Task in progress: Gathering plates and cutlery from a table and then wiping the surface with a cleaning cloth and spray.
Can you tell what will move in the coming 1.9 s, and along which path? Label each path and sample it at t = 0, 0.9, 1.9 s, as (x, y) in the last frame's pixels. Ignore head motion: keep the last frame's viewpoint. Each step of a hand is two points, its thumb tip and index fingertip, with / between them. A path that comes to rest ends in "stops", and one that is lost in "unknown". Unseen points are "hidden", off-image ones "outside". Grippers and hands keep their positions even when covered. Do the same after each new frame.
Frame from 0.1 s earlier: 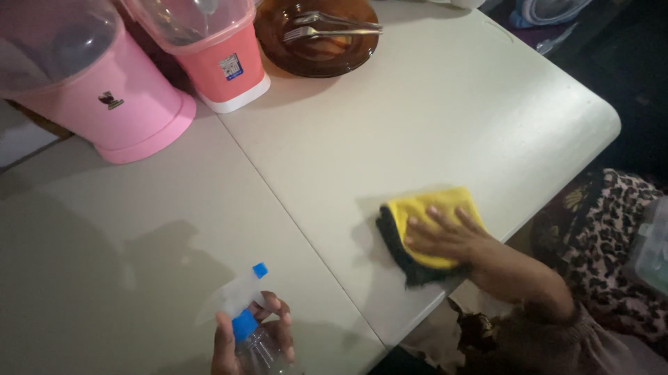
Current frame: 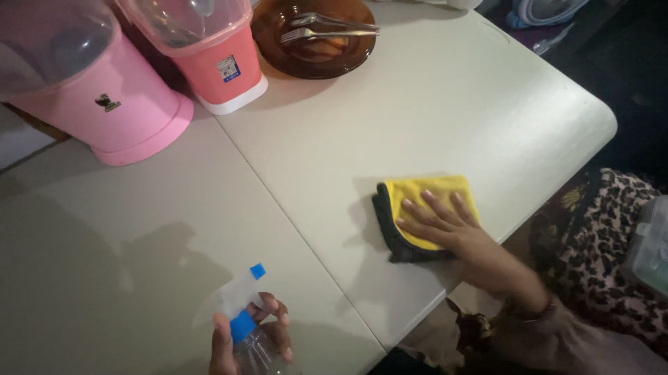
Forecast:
yellow and dark green cleaning cloth: (426, 216) (415, 235) (431, 200)
left hand: (216, 315)/(271, 307) (212, 308)/(262, 290) (213, 309)/(265, 300)
right hand: (448, 257)/(393, 217) (446, 261)/(383, 242) (424, 242)/(399, 203)

